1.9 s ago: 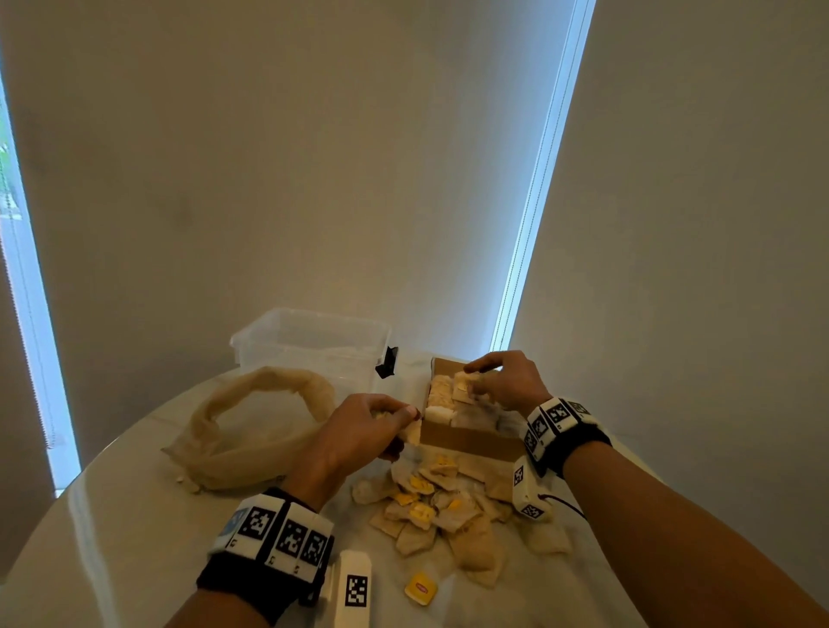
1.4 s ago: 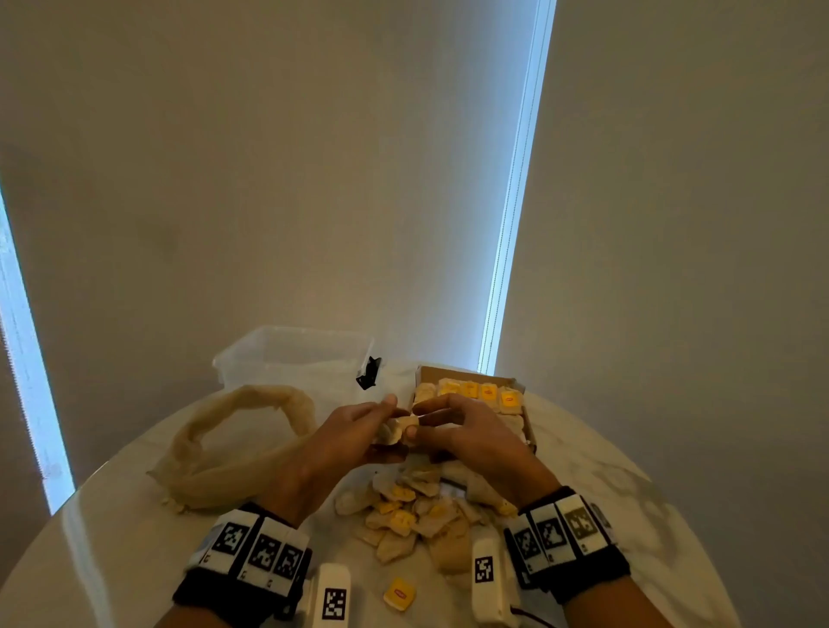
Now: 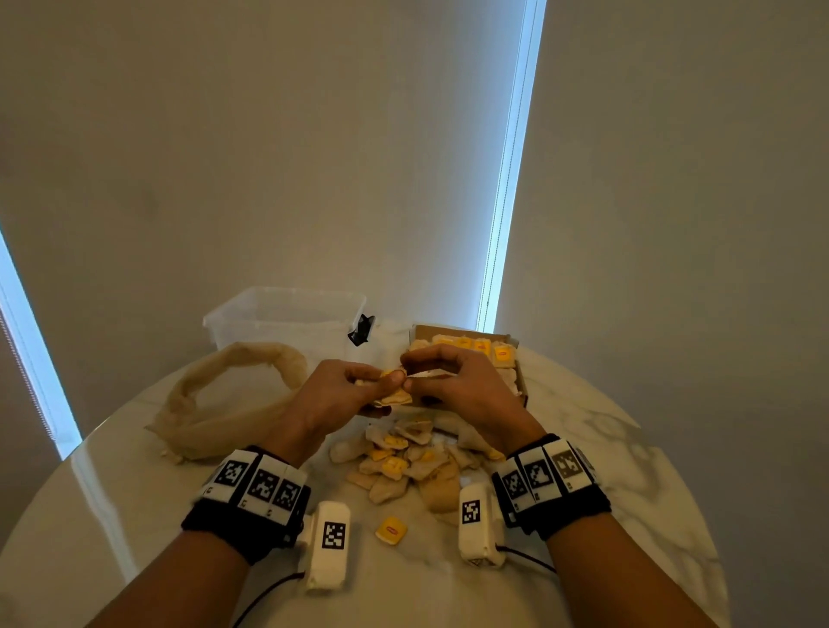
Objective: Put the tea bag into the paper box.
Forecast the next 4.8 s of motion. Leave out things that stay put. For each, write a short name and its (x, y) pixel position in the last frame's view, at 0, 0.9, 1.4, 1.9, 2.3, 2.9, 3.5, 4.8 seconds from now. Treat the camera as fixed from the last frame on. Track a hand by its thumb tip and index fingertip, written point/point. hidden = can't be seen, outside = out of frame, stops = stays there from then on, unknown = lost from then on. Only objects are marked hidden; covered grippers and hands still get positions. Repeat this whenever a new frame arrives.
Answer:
tea bag with yellow tag: (399, 387) (460, 334) (461, 349) stops
tea bag with yellow tag: hidden (382, 389) (380, 386) (379, 383) (380, 374) (395, 372) (398, 384) (388, 367)
left hand: (401, 374)/(400, 379) (388, 368)/(394, 370) (383, 369)/(391, 368) (377, 358)/(391, 363) (369, 364)/(392, 352) (389, 385)/(393, 371) (394, 374)/(393, 353) (383, 350)/(374, 335)
right hand: (409, 384)/(404, 359) (466, 327)/(458, 318) (465, 356)/(458, 338) (467, 327)/(467, 314) (386, 377)/(397, 367) (414, 358)/(411, 347) (409, 370)/(418, 357) (414, 353)/(420, 338)

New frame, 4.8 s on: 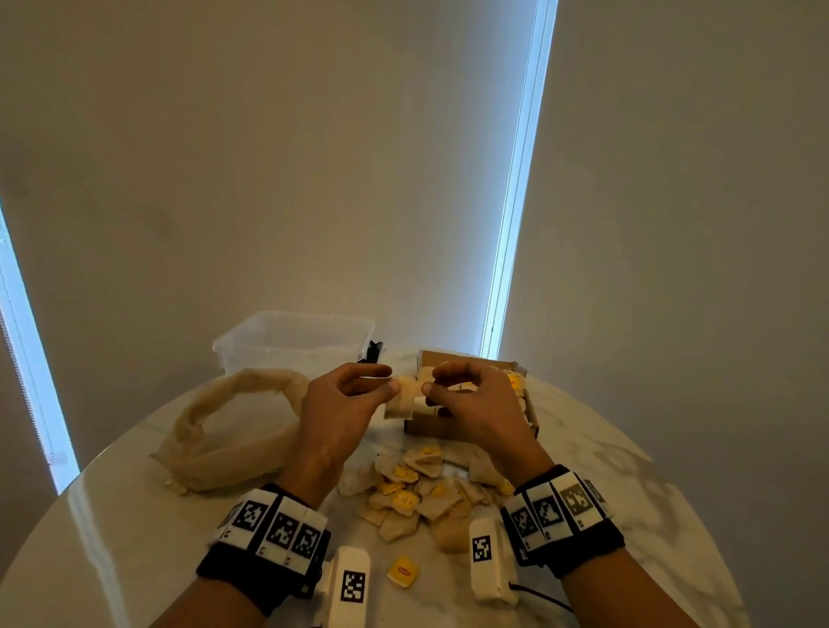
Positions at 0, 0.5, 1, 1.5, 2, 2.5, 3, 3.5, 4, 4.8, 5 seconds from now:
tea bag with yellow tag: (402, 398) (414, 399) (468, 351) (501, 379) stops
tea bag with yellow tag: hidden hidden hidden hidden hidden hidden hidden (480, 402) (451, 408) (424, 407) (423, 411)
left hand: (396, 381)/(387, 365) (399, 376)/(398, 368) (402, 388)/(403, 378) (390, 387)/(394, 383) (388, 389)/(391, 384) (408, 454)/(409, 432) (403, 434)/(395, 429) (439, 523)/(441, 469) (444, 398)/(435, 394) (415, 407)/(411, 404) (418, 409)/(413, 406)
right hand: (427, 384)/(433, 368) (419, 389)/(424, 369) (476, 349)/(470, 335) (497, 391)/(491, 371) (495, 392)/(488, 374) (451, 457)/(433, 448) (462, 459)/(453, 452) (483, 390)/(477, 382) (459, 396)/(451, 389) (447, 391)/(451, 377) (434, 412)/(437, 391)

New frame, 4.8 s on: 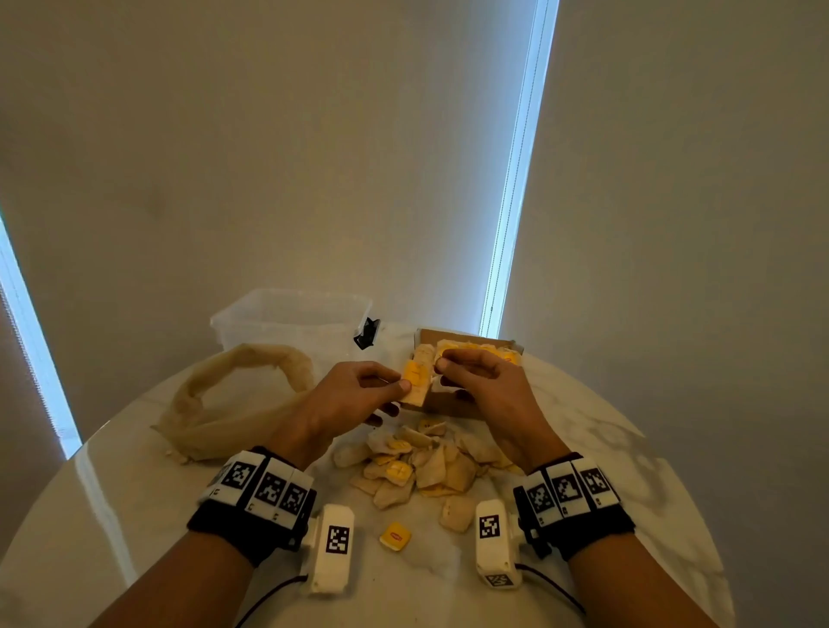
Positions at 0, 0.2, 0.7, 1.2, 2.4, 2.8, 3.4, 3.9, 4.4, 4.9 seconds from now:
tea bag with yellow tag: (416, 381) (415, 385) (465, 363) (512, 363) stops
plain beige tea bag: hidden hidden hidden hidden (423, 414) (414, 388) (389, 380) (378, 373) (421, 394) (419, 395)
left hand: (408, 382)/(404, 379) (411, 383)/(407, 381) (409, 385)/(414, 380) (398, 379)/(406, 379) (401, 377)/(406, 378) (418, 393)/(418, 388) (391, 379)/(391, 373) (377, 372)/(390, 359) (413, 386)/(418, 388) (412, 389)/(412, 392)
right hand: (440, 366)/(444, 353) (427, 387)/(430, 367) (477, 365)/(472, 351) (515, 374)/(510, 357) (439, 397)/(431, 385) (436, 381)/(433, 371) (449, 370)/(454, 364) (440, 380)/(435, 372) (437, 377)/(429, 376) (434, 379)/(435, 360)

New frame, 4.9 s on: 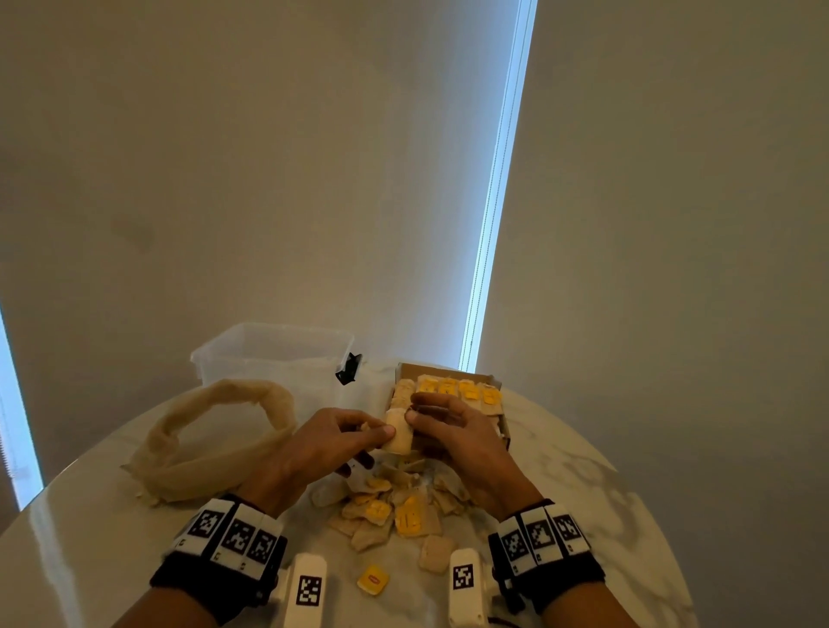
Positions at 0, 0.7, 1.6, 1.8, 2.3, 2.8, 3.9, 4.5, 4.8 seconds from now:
plain beige tea bag: (399, 431) (472, 377) (440, 401) (431, 398) (435, 400) (417, 394) (399, 401) hidden hidden
left hand: (392, 426)/(393, 429) (373, 418)/(378, 414) (395, 419)/(394, 403) (402, 419)/(395, 399) (399, 417)/(405, 404) (407, 408)/(407, 399) (393, 411)/(398, 394) (398, 413)/(397, 399) (400, 407)/(402, 390)
right hand: (413, 415)/(415, 397) (477, 375)/(473, 360) (439, 410)/(437, 384) (431, 410)/(429, 383) (433, 407)/(432, 381) (419, 407)/(419, 381) (402, 414)/(399, 406) (419, 383)/(416, 381) (417, 398)/(412, 394)

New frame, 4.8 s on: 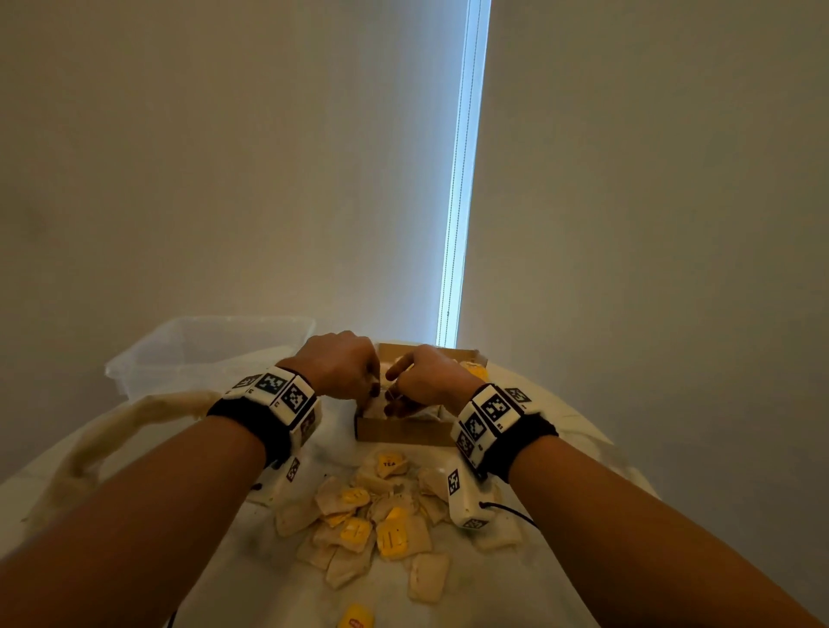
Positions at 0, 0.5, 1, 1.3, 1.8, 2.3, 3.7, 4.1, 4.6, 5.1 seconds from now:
pale folded tea bag: hidden (372, 382) (371, 399) (371, 400) (371, 406) (370, 413) (365, 419) (367, 421) stops
left hand: (374, 401)/(375, 381) (378, 411)/(380, 376) (379, 413)/(366, 383) (360, 399)/(356, 376) (372, 404)/(363, 376) (361, 384)/(359, 372) (356, 404)/(346, 377) (360, 406)/(350, 393) (369, 423)/(362, 384) (359, 415)/(356, 416)
right hand: (393, 389)/(387, 385) (387, 395)/(398, 365) (382, 404)/(390, 376) (389, 396)/(395, 368) (392, 406)/(382, 383) (387, 412)/(382, 393) (379, 410)/(374, 387) (375, 416)/(372, 401) (372, 418)/(373, 409) (386, 404)/(386, 387)

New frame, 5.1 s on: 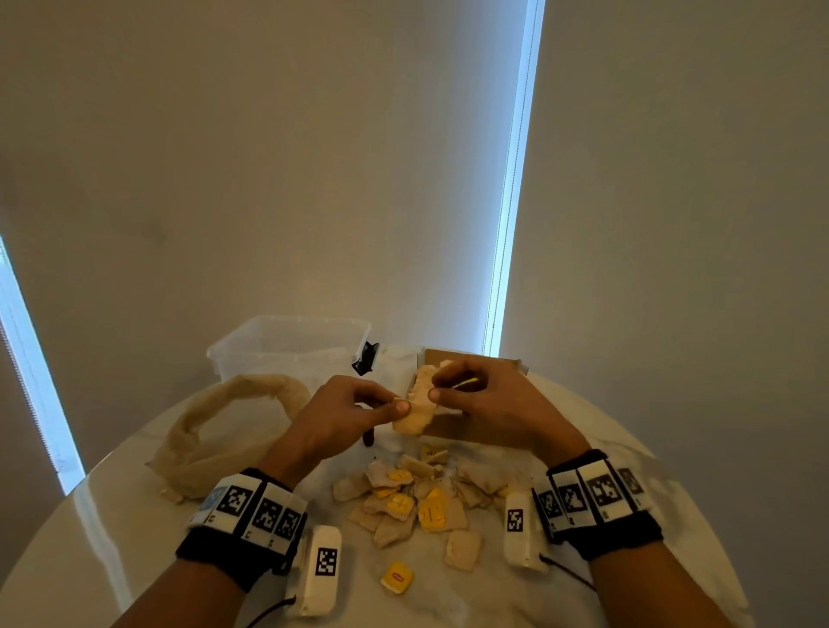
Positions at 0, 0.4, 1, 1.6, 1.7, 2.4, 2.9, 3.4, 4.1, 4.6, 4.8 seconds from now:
bunch of tea bags: (405, 499) (405, 499) (405, 499) (405, 499) (405, 499) (394, 497) (407, 438) (383, 434) (369, 429) (378, 446) (377, 447)
square tea bag with yellow tag: (462, 549) (462, 549) (462, 549) (462, 549) (462, 549) (462, 549) (462, 549) (462, 549) (406, 515) (432, 423) (428, 417)
left hand: (407, 402)/(405, 404) (396, 389)/(396, 387) (385, 403)/(384, 394) (382, 403)/(382, 395) (383, 405)/(383, 396) (373, 395)/(368, 396) (380, 366)/(436, 432) (382, 383)/(408, 409) (383, 401)/(378, 412) (416, 402)/(417, 435) (420, 416)/(418, 422)
right hand: (431, 394)/(432, 379) (410, 405)/(401, 398) (417, 409)/(409, 400) (416, 407)/(416, 400) (419, 407)/(418, 402) (382, 502)/(363, 479) (392, 423)/(391, 402) (402, 391)/(400, 376) (406, 509)/(389, 500) (430, 422)/(428, 401) (440, 399)/(438, 387)

